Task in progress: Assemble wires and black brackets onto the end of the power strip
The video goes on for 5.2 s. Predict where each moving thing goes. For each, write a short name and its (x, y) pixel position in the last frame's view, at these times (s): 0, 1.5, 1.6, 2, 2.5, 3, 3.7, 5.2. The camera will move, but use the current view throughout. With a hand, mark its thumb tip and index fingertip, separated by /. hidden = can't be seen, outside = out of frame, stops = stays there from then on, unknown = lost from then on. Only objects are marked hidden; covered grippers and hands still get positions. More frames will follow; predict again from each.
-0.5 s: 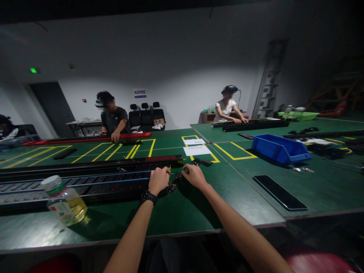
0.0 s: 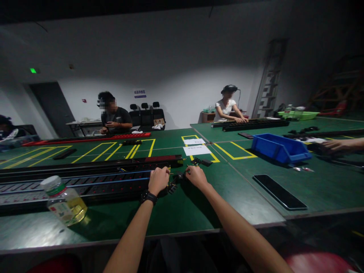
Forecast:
right hand: (188, 173)/(186, 173) (180, 180)/(179, 180) (180, 180)/(180, 180) (179, 179)/(179, 179) (179, 179)/(177, 178) (180, 180)/(173, 170) (180, 180)/(171, 170) (180, 183)/(169, 171)

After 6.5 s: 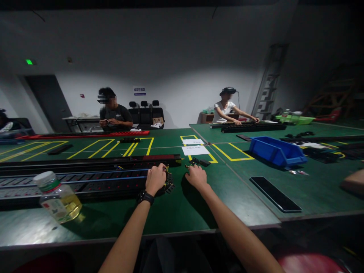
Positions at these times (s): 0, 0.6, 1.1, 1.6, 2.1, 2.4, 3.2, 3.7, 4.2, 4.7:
short yellow-green wire: (188, 169) (185, 170) (178, 169) (174, 172) (182, 168) stops
left hand: (163, 171)/(166, 169) (162, 170)/(165, 168) (167, 171)/(169, 168) (174, 177)/(175, 176) (170, 173)/(170, 176) (168, 172)/(169, 174) (164, 174)/(167, 175) stops
right hand: (188, 173)/(188, 171) (187, 171)/(183, 171) (177, 170)/(178, 168) (173, 174)/(174, 172) (181, 165)/(182, 166) stops

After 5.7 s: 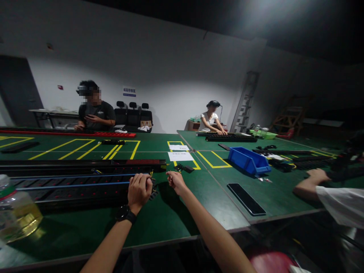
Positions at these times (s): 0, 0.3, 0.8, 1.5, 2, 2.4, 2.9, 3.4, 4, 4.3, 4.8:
short yellow-green wire: (167, 174) (167, 174) (167, 174) (159, 173) (154, 171) stops
left hand: (148, 179)/(150, 180) (148, 179)/(150, 180) (144, 173)/(146, 173) (149, 169)/(150, 170) stops
right hand: (167, 173)/(167, 174) (167, 173)/(167, 174) (166, 173)/(166, 175) (160, 177)/(157, 172) stops

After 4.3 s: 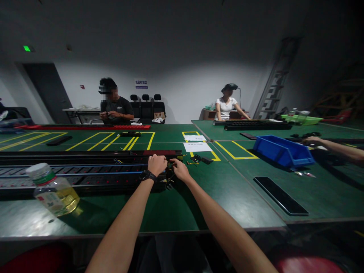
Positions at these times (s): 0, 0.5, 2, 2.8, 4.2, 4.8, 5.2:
right hand: (174, 166)/(169, 161) (175, 166)/(170, 161) (176, 167)/(170, 161) (176, 167)/(170, 161) (188, 160)/(186, 156) (204, 160)/(203, 154) (197, 160)/(194, 159)

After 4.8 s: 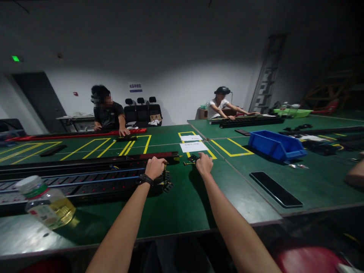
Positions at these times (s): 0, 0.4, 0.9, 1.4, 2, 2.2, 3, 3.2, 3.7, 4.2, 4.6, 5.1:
flat black plastic bracket: (204, 158) (204, 159) (201, 159) (202, 159) (206, 156) (207, 154) (194, 149) (193, 149) (189, 154) (186, 158) (182, 161) (179, 164)
right hand: (201, 160)/(199, 154) (194, 161)/(191, 160) (203, 161)/(204, 158) (202, 161)/(202, 159) (205, 157)/(204, 155) (208, 153)/(207, 152) (197, 150)/(200, 149) (196, 148)/(198, 150) (187, 153)/(187, 158) (182, 163)/(186, 159) (183, 165)/(181, 161) (182, 166)/(180, 169)

